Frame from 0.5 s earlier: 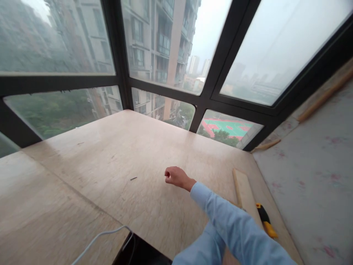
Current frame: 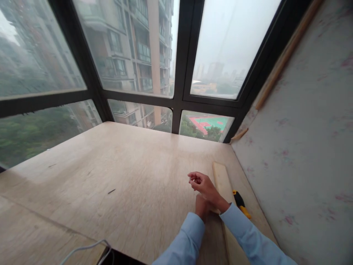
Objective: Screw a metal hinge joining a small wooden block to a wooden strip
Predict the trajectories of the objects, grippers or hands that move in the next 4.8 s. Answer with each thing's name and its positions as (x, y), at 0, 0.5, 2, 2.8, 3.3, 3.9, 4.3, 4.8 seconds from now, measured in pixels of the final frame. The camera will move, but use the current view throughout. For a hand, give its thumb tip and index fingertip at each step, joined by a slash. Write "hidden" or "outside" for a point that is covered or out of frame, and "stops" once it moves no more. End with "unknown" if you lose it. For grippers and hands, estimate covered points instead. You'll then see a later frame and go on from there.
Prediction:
dark screw: (191, 180) (221, 194) (221, 195) (219, 197) (220, 197) hidden hidden hidden
right hand: (191, 183)/(188, 177) (221, 188)/(218, 183) (223, 194)/(221, 192) (222, 197)/(218, 192) (222, 197)/(218, 193) (222, 197)/(216, 194) stops

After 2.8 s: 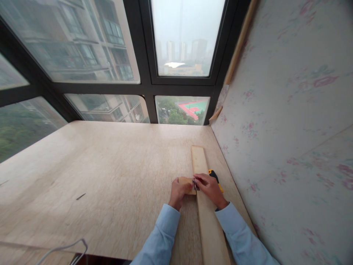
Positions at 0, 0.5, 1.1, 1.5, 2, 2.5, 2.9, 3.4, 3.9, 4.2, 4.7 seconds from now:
yellow and black screwdriver: (214, 178) (214, 178) (214, 178) (214, 178) (214, 178) (214, 178) (214, 178) (216, 182) (217, 182) (221, 172) (219, 168)
right hand: (196, 179)/(192, 176) (196, 180)/(192, 177) (195, 180)/(191, 178) (195, 180)/(192, 181) (194, 181)/(191, 180) (194, 179)/(192, 180) (201, 175)/(198, 174) (213, 180)/(215, 175) (215, 181)/(214, 180) (223, 169)/(219, 168) (221, 170)/(218, 163)

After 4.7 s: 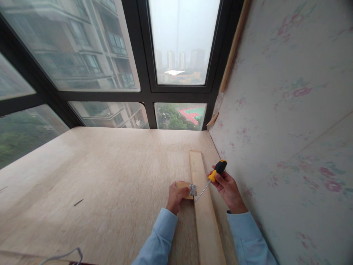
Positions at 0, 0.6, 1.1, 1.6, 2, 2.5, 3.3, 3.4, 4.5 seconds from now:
yellow and black screwdriver: (215, 173) (212, 171) (204, 159) (204, 160) (203, 161) (198, 161) (190, 169) (190, 169) (196, 166)
right hand: (217, 175)/(214, 168) (213, 170)/(213, 165) (205, 160)/(207, 153) (202, 165)/(203, 157) (201, 167)/(201, 159) (199, 168)/(199, 161) (192, 176)/(189, 167) (192, 177)/(189, 168) (199, 172)/(196, 161)

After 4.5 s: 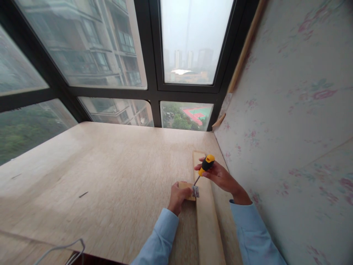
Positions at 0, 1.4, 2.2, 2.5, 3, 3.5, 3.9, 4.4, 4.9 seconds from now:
right hand: (203, 173)/(200, 162) (200, 172)/(202, 153) (198, 170)/(200, 153) (199, 170)/(198, 157) (200, 169)/(199, 154) (196, 170)/(199, 155) (196, 170)/(200, 155) (197, 171)/(199, 154) (197, 171)/(199, 159)

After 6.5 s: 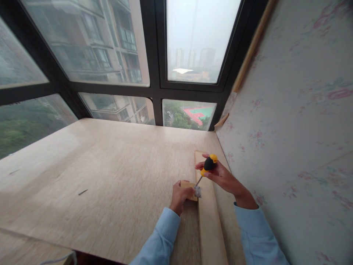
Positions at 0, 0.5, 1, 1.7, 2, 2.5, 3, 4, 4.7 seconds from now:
yellow and black screwdriver: (207, 167) (208, 166) (207, 167) (206, 167) (205, 169) (204, 169) (204, 168) (219, 171) (218, 179)
right hand: (204, 172)/(203, 156) (203, 171)/(205, 155) (196, 171)/(205, 162) (200, 173)/(203, 156) (199, 174)/(202, 161) (201, 174)/(201, 156) (199, 174)/(199, 157) (211, 167)/(215, 163) (214, 177)/(217, 174)

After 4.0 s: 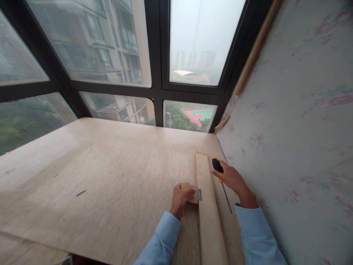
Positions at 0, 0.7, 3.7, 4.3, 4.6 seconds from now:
yellow and black screwdriver: (220, 173) (218, 181) stops
dark screw: (81, 193) (81, 193) (197, 215) (213, 218) (210, 199)
right hand: (212, 169)/(215, 165) (214, 179)/(218, 176) (200, 209)/(201, 196) (217, 211)/(219, 197) (210, 198)/(211, 186)

